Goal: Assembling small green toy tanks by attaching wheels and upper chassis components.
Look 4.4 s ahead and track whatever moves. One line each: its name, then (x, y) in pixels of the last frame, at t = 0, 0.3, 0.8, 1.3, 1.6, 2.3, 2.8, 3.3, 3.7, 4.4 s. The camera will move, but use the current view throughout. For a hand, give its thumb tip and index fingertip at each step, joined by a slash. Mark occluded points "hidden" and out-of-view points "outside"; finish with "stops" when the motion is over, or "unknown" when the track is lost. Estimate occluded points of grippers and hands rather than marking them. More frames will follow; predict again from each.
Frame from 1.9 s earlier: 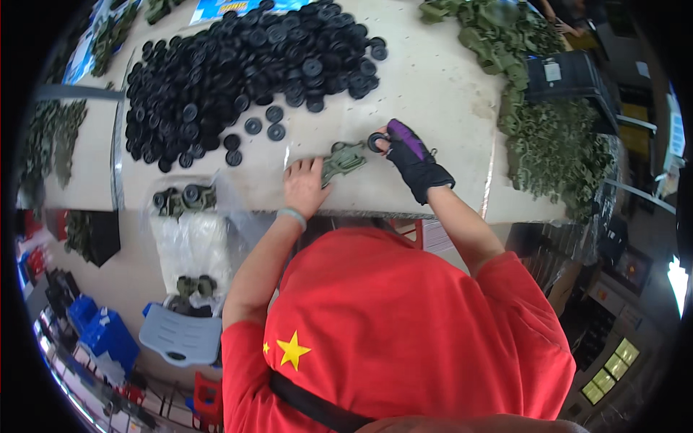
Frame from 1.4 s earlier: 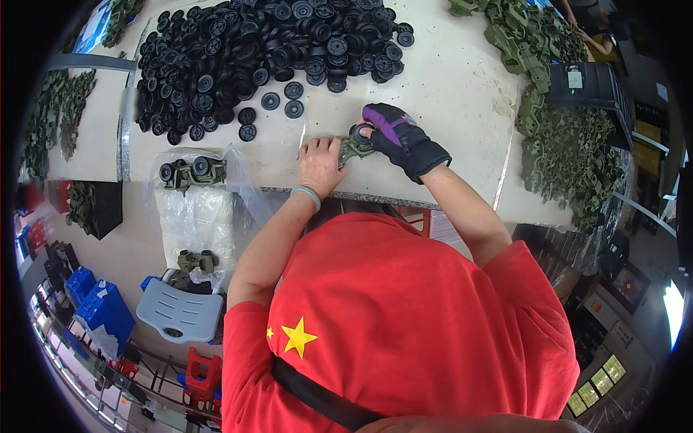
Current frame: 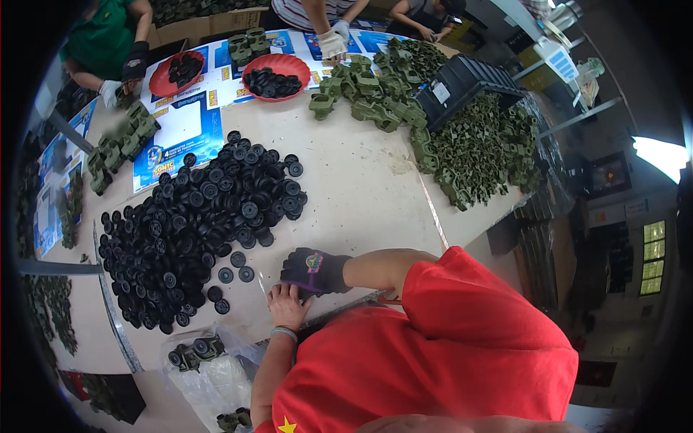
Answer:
green toy vehicle: (306, 292) (306, 289) (307, 290) (289, 279) (289, 280) (304, 279) (305, 276) (308, 275) (307, 272) (243, 384)
black toy wheel: hidden hidden hidden (317, 294) (318, 296) (327, 303) (327, 301) (334, 298) (333, 296) hidden
black toy wheel: hidden hidden hidden (292, 202) (289, 202) (306, 264) (307, 261) hidden hidden hidden
left hand: (309, 300)/(295, 286) (310, 299)/(296, 286) (292, 296)/(286, 268) (304, 287)/(267, 281) (310, 286)/(268, 284) (320, 291)/(281, 273) (321, 290)/(282, 273) (328, 283)/(289, 268) (329, 281)/(290, 266) (237, 392)/(225, 376)
right hand: (299, 277)/(292, 264) (300, 280)/(291, 268) (298, 274)/(300, 266) (299, 213)/(297, 192) (293, 208)/(290, 193) (305, 262)/(304, 259) (300, 253)/(294, 240) (284, 250)/(280, 245) (282, 237)/(288, 236) (298, 272)/(299, 267)

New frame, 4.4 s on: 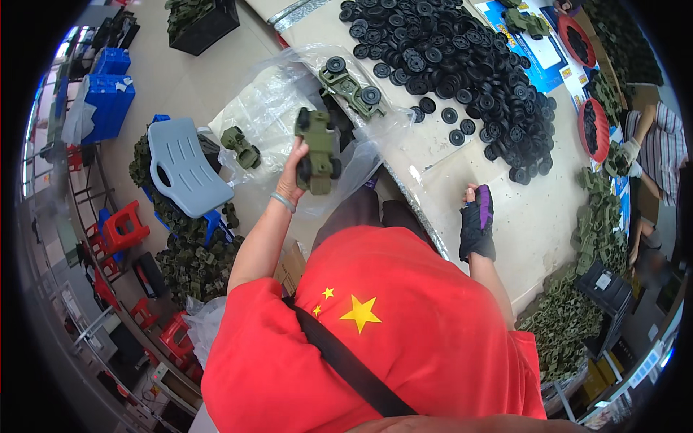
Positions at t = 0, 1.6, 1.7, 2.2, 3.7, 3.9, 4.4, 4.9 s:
green toy vehicle body: hidden (547, 246) (540, 238) (522, 197) (490, 228) (482, 230) (464, 239) (464, 245)
left hand: (310, 146)/(314, 128) (432, 215)/(436, 199) (446, 214)/(449, 195) (495, 214)/(498, 176) (438, 217)/(474, 202) (439, 220)/(479, 190) (437, 232)/(443, 224) (435, 237)/(437, 228)
right hand: (471, 189)/(469, 187) (528, 258)/(533, 258) (521, 251)/(526, 251) (524, 312)/(532, 314) (490, 252)/(508, 217) (481, 254)/(495, 219) (455, 260)/(472, 223) (454, 265)/(469, 227)

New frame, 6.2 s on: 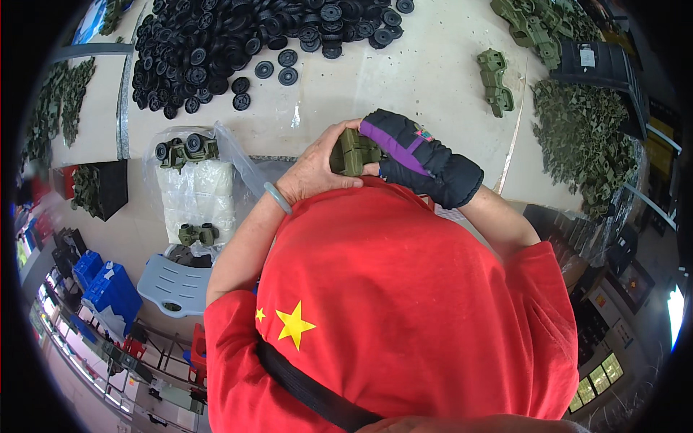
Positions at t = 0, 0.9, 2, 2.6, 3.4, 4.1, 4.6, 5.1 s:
green toy vehicle body: (354, 153) (360, 150) (354, 143) (329, 144) (318, 159) (309, 148) (308, 153) (326, 155)
left hand: (359, 187)/(357, 121) (357, 180)/(354, 123) (337, 163)/(319, 96) (307, 163)/(300, 117) (310, 168)/(304, 138) (278, 163)/(281, 133) (275, 163)/(282, 134) (315, 171)/(318, 126)
right hand: (368, 171)/(357, 129) (376, 172)/(374, 131) (386, 169)/(384, 119) (373, 182)/(374, 116) (350, 188)/(346, 142) (359, 174)/(353, 113) (342, 170)/(339, 129) (336, 141)/(342, 134)

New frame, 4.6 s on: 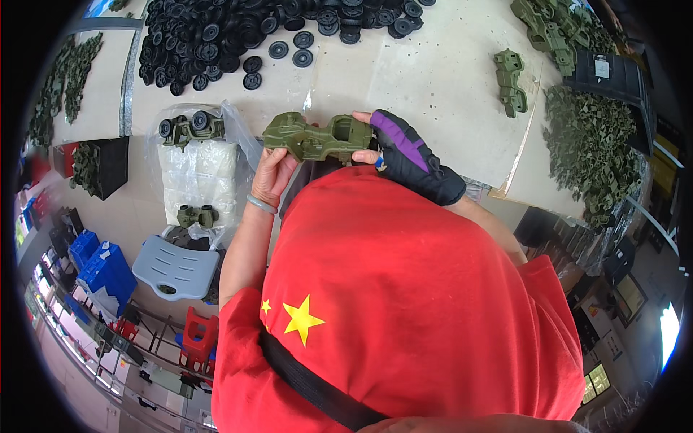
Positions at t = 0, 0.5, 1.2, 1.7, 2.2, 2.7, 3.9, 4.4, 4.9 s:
green toy vehicle body: (319, 137) (338, 141) (332, 123) (329, 130) (324, 131) (317, 134) (329, 155) (334, 142) (331, 148)
left hand: (284, 145)/(293, 116) (324, 157)/(332, 111) (345, 141)/(306, 82) (308, 104)/(317, 86) (310, 103)/(310, 80) (323, 134)/(298, 97) (327, 168)/(319, 136) (303, 134)/(307, 108) (310, 132)/(318, 109)
right hand: (354, 156)/(353, 115) (351, 126)/(356, 120) (341, 119)/(338, 84) (337, 126)/(329, 89) (328, 125)/(329, 83) (324, 156)/(315, 105) (331, 158)/(332, 125) (337, 121)/(330, 110) (328, 120)/(329, 102)

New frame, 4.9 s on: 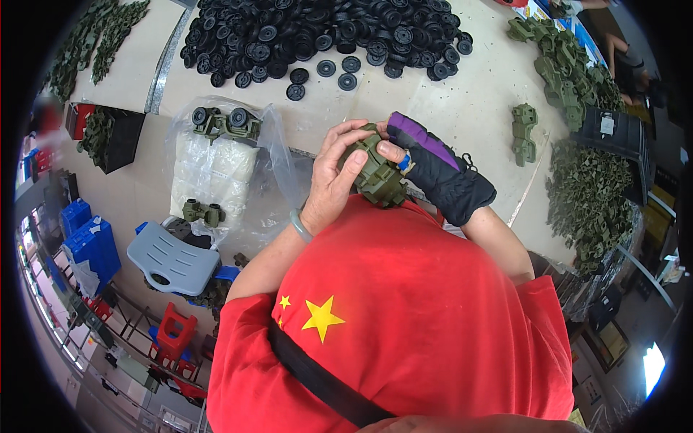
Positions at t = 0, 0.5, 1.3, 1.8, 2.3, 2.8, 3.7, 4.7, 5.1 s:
green toy vehicle body: (375, 171) (372, 170) (355, 157) (365, 167) (357, 146) (374, 142) (370, 114) (396, 132) (397, 132)
left hand: (363, 153)/(370, 133) (360, 152)/(367, 133) (354, 150)/(362, 125) (371, 167)/(374, 138) (339, 133)/(347, 108) (356, 132)/(339, 92) (371, 144)/(357, 95) (380, 155)/(373, 131) (384, 158)/(373, 136)
right hand: (379, 145)/(375, 129) (378, 149)/(378, 141) (359, 170)/(367, 138) (360, 173)/(379, 153) (370, 181)/(381, 130) (376, 169)/(385, 141) (427, 127)/(433, 113) (424, 147)/(431, 127) (413, 147)/(418, 125)

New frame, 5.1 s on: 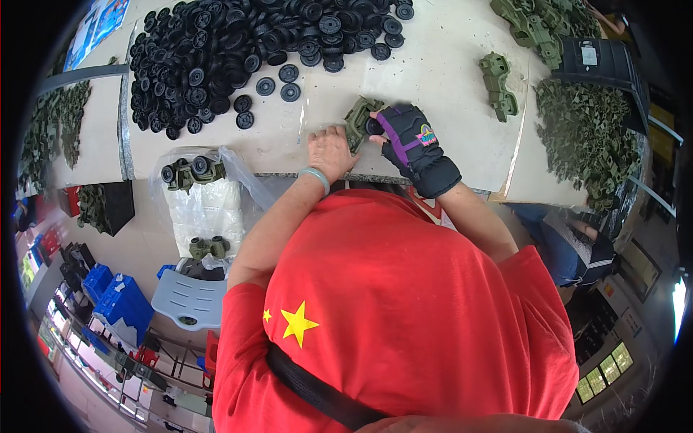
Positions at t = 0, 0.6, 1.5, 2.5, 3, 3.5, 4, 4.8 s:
green toy vehicle body: (361, 122) (354, 128) (356, 133) (370, 122) (370, 122) (361, 130) (367, 137) (370, 142)
black toy wheel: (374, 127) hidden hidden hidden hidden (330, 125) (338, 126) (346, 132)
black toy wheel: (380, 51) (380, 51) (380, 51) (406, 95) (405, 99) (407, 109) (392, 124) hidden
left hand: (355, 153)/(337, 134) (360, 152)/(340, 133) (365, 153)/(345, 136) (345, 120)/(350, 79) (340, 136)/(358, 102) (336, 132)/(330, 99) (350, 150)/(348, 126) (357, 153)/(356, 131)
right hand: (376, 138)/(374, 114) (358, 114)/(356, 93) (350, 85)/(359, 77) (412, 95)/(415, 84) (407, 111)/(411, 96) (408, 121)/(406, 100) (400, 135)/(389, 112) (379, 120)/(376, 106)

